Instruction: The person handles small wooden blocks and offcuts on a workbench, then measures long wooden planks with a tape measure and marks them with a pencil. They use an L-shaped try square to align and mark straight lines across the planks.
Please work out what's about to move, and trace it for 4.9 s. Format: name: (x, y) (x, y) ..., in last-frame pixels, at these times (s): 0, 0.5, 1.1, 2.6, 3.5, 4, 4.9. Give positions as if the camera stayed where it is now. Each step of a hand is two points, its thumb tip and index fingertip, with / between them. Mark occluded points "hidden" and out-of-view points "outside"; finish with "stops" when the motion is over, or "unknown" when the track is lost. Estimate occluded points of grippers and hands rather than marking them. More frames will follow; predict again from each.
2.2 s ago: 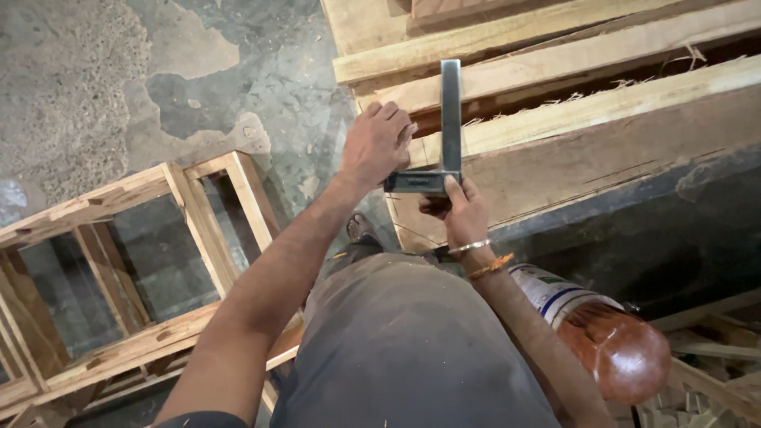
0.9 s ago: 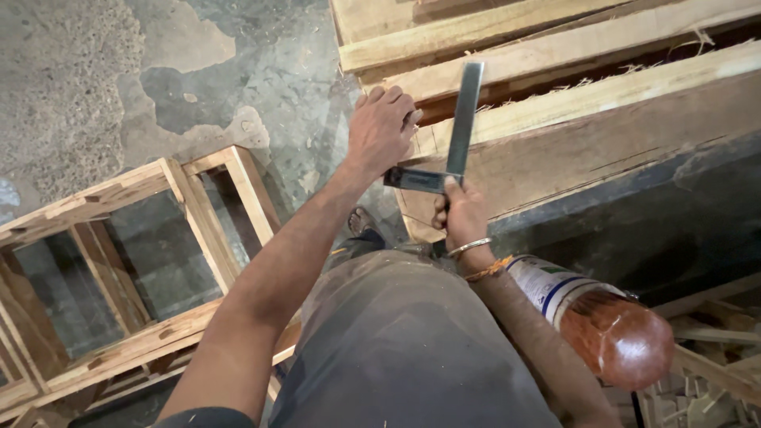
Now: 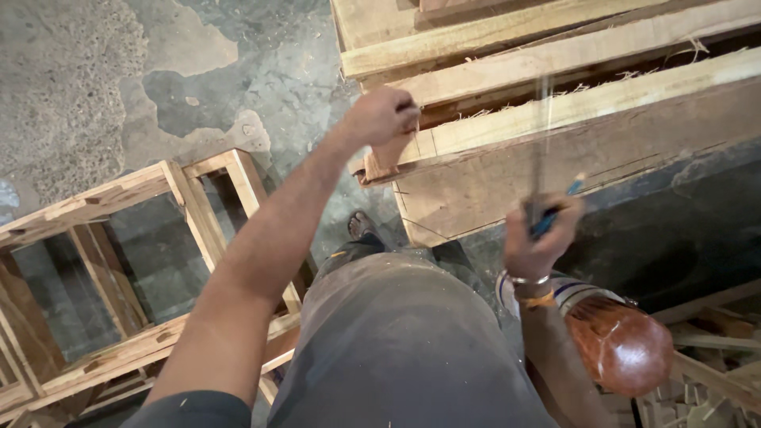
black metal try square: (539, 160) (428, 173) (415, 158) (492, 61) stops
blue pencil: (561, 202) (465, 205) (439, 179) (502, 86) stops
left hand: (417, 118)/(412, 118) (425, 116)/(425, 115) (406, 128)/(404, 125) (404, 131)/(406, 131) (402, 140)/(404, 140) (405, 135)/(401, 134) (399, 133)/(397, 128)
right hand: (520, 209)/(542, 206) (443, 229)/(445, 204) (427, 207)/(422, 172) (477, 107)/(491, 70) (477, 113)/(491, 71) stops

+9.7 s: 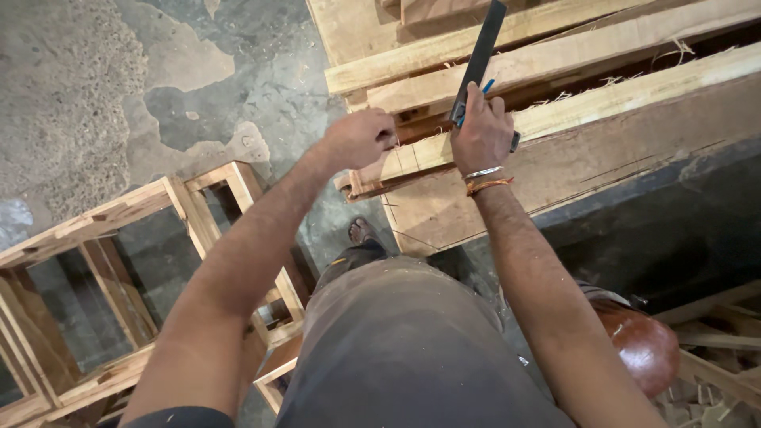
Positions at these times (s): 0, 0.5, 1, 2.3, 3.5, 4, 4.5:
black metal try square: (474, 74) (474, 73) (475, 74) (476, 73) (476, 69) (444, 41) (432, 48)
blue pencil: (484, 92) (484, 93) (484, 96) (485, 94) (485, 93) (459, 57) (495, 176)
left hand: (391, 142)/(388, 140) (387, 147)/(388, 147) (392, 146)/(394, 147) (395, 148)/(397, 142) (402, 148)/(403, 141) (369, 134)/(365, 131) (299, 252)/(290, 244)
right hand: (457, 125)/(473, 83) (457, 123)/(473, 83) (458, 122)/(474, 83) (458, 127)/(475, 81) (459, 127)/(474, 82) (438, 96)/(445, 49) (481, 175)/(482, 163)

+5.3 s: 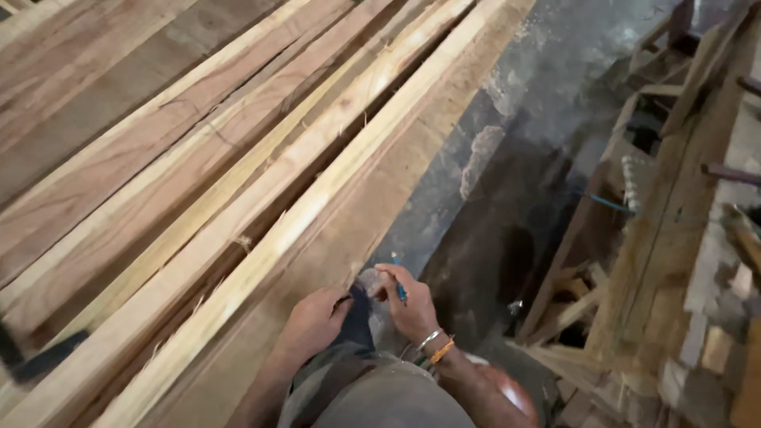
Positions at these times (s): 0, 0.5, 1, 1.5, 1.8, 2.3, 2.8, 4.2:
blue pencil: (400, 289) (390, 96) (345, 162) (361, 142) (361, 65) outside (385, 75) outside
white and blue tape measure: hidden outside outside outside outside outside (385, 72) outside
long pale wooden plank: (312, 208) (312, 208) (346, 188) (362, 175) (353, 164) stops
left hand: (350, 302)/(348, 298) (351, 189)/(329, 165) (341, 220)/(320, 205) (361, 204)/(339, 187) (372, 183)/(342, 165) (408, 93)/(395, 88) (390, 93)/(368, 83) (496, 29)/(480, 21)
right hand: (381, 275)/(376, 265) (373, 100)/(370, 94) (363, 175)/(352, 170) (380, 155)/(373, 149) (364, 89)/(359, 81) (353, 18)/outside (379, 86)/(373, 98) (494, 17)/(497, 8)

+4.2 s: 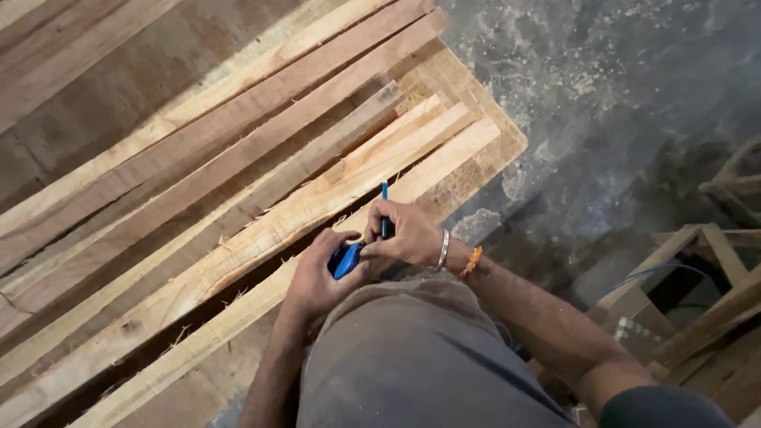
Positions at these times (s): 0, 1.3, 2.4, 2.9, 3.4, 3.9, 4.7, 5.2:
blue pencil: (384, 208) (485, 150) outside outside outside outside outside outside
white and blue tape measure: (346, 258) (271, 295) outside outside outside outside outside outside
left hand: (362, 268)/(356, 238) (294, 278)/(283, 276) outside outside outside outside outside outside
right hand: (365, 250)/(377, 234) (467, 135)/(456, 125) outside outside outside outside outside outside

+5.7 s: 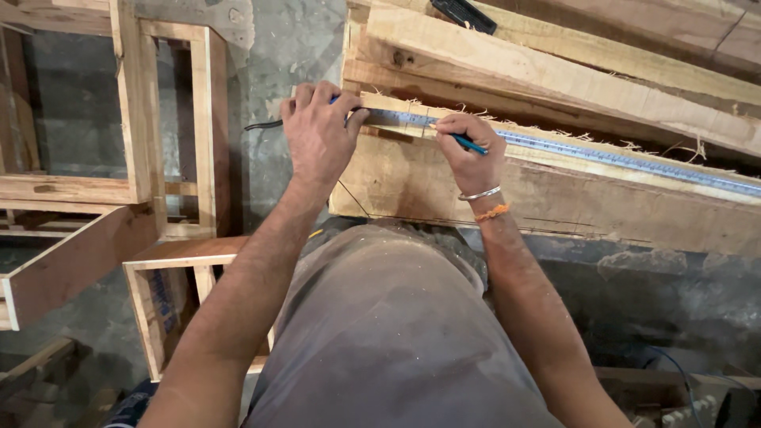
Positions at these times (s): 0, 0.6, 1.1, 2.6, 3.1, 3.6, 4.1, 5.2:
blue pencil: (464, 141) (461, 141) (463, 138) (466, 134) (465, 134) (465, 134) (464, 135) (474, 173)
right hand: (441, 134)/(443, 129) (438, 133)/(441, 129) (439, 131)/(442, 127) (441, 131)/(443, 124) (440, 130)/(441, 125) (440, 130)/(440, 125) (441, 131)/(440, 127) (467, 161)/(459, 155)

